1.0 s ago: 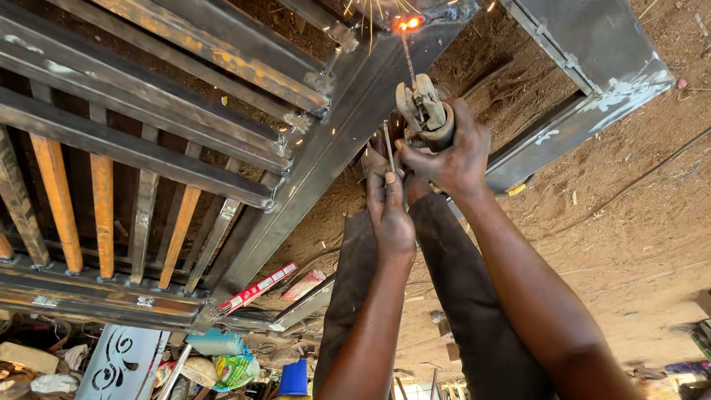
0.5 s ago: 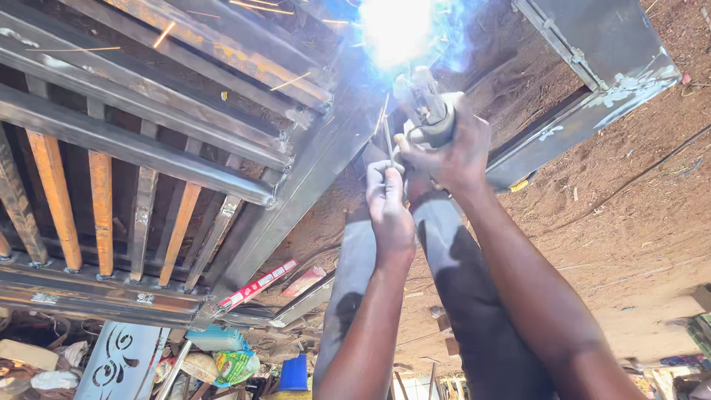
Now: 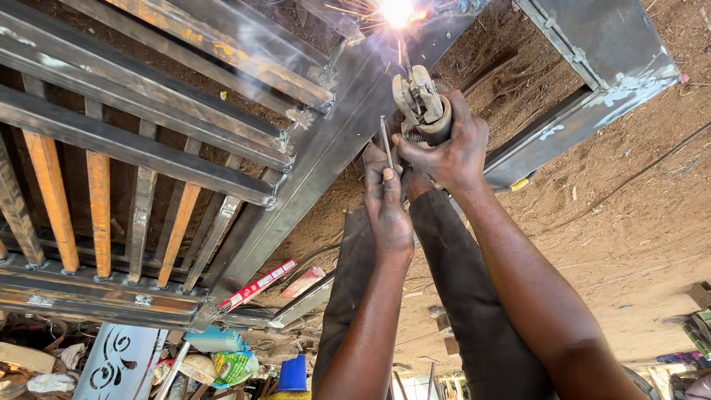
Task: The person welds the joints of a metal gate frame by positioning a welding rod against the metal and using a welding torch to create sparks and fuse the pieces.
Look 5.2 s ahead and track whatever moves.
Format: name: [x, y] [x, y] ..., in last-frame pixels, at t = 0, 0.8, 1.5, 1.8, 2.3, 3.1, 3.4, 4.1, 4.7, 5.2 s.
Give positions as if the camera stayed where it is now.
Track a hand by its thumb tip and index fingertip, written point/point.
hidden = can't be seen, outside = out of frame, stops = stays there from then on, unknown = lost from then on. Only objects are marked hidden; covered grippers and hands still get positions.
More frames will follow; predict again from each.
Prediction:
right hand: [398, 135]/[428, 95] [402, 135]/[438, 100] [403, 132]/[439, 102] [401, 132]/[439, 98] [397, 133]/[432, 95] [397, 134]/[434, 99] [398, 132]/[433, 102] [387, 148]/[429, 92] [399, 141]/[435, 101] [422, 126]/[436, 105]

